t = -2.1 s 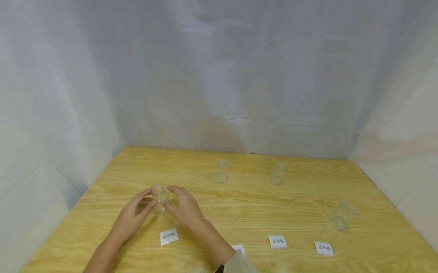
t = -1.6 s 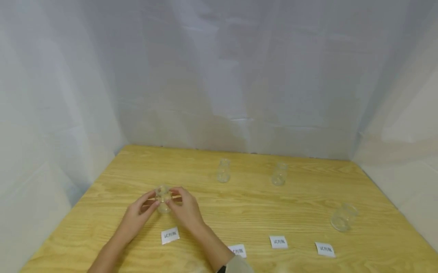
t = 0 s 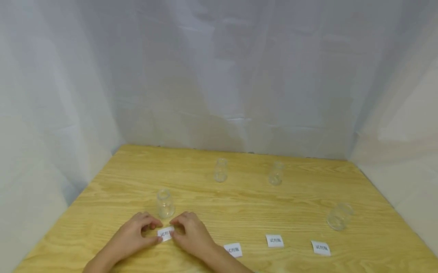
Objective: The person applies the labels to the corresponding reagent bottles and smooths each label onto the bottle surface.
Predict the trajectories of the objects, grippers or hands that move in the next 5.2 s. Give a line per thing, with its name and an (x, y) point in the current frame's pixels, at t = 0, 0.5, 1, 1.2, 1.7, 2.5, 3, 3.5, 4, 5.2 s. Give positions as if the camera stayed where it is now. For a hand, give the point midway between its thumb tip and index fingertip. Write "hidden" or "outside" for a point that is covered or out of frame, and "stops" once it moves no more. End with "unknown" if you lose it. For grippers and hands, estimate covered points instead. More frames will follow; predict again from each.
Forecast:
white printed label: (166, 234) (166, 232) (168, 228) (170, 226) (172, 224) (172, 225) (169, 226) (166, 226) (166, 225) (164, 221)
left hand: (160, 229) (160, 228) (160, 222) (161, 218) (161, 217) (162, 220) (160, 220) (161, 223) (159, 221) (138, 212)
right hand: (167, 226) (168, 227) (170, 221) (172, 217) (174, 214) (172, 213) (169, 218) (164, 223) (166, 222) (169, 219)

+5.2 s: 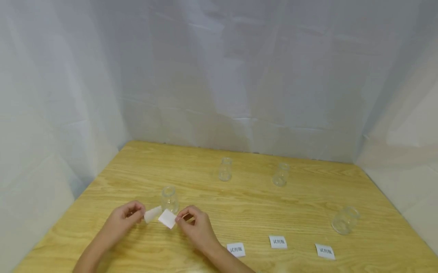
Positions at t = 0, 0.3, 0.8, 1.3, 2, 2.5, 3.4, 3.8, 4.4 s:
left hand: (143, 209) (140, 210) (140, 212) (139, 210) (140, 209) (154, 206) (172, 220) (171, 218) (165, 215)

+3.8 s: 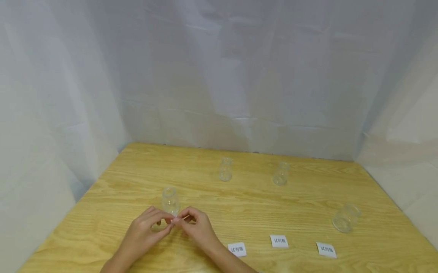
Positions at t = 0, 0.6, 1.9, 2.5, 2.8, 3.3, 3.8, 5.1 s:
white printed label: (174, 220) (176, 215) (171, 211) (171, 209) (171, 209) (171, 208) (172, 208) (171, 212)
left hand: (171, 219) (165, 216) (160, 210) (161, 207) (161, 206) (161, 206) (161, 206) (161, 200)
right hand: (172, 217) (178, 210) (174, 208) (174, 206) (174, 205) (175, 204) (175, 204) (170, 200)

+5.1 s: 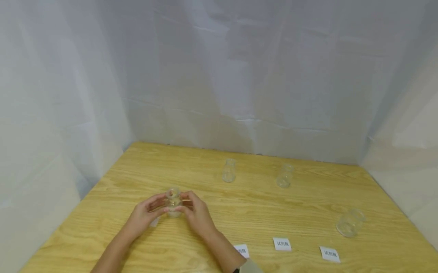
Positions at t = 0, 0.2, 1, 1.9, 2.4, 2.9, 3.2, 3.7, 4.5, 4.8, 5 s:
left hand: (165, 199) (164, 199) (166, 201) (165, 200) (169, 201) (166, 201) (164, 200) (164, 200) (163, 199) (162, 196) (160, 192)
right hand: (173, 200) (175, 199) (172, 202) (176, 201) (171, 203) (173, 204) (175, 203) (172, 202) (175, 200) (179, 198) (189, 191)

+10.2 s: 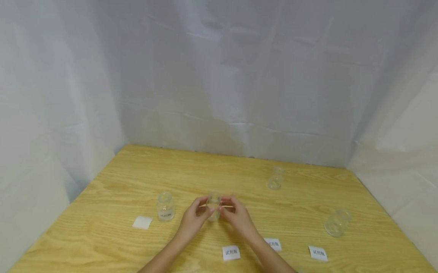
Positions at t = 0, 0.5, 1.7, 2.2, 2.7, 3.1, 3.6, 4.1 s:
left hand: (207, 200) (205, 201) (210, 215) (222, 247) stops
right hand: (213, 201) (211, 203) (225, 218) (229, 241) (226, 245) stops

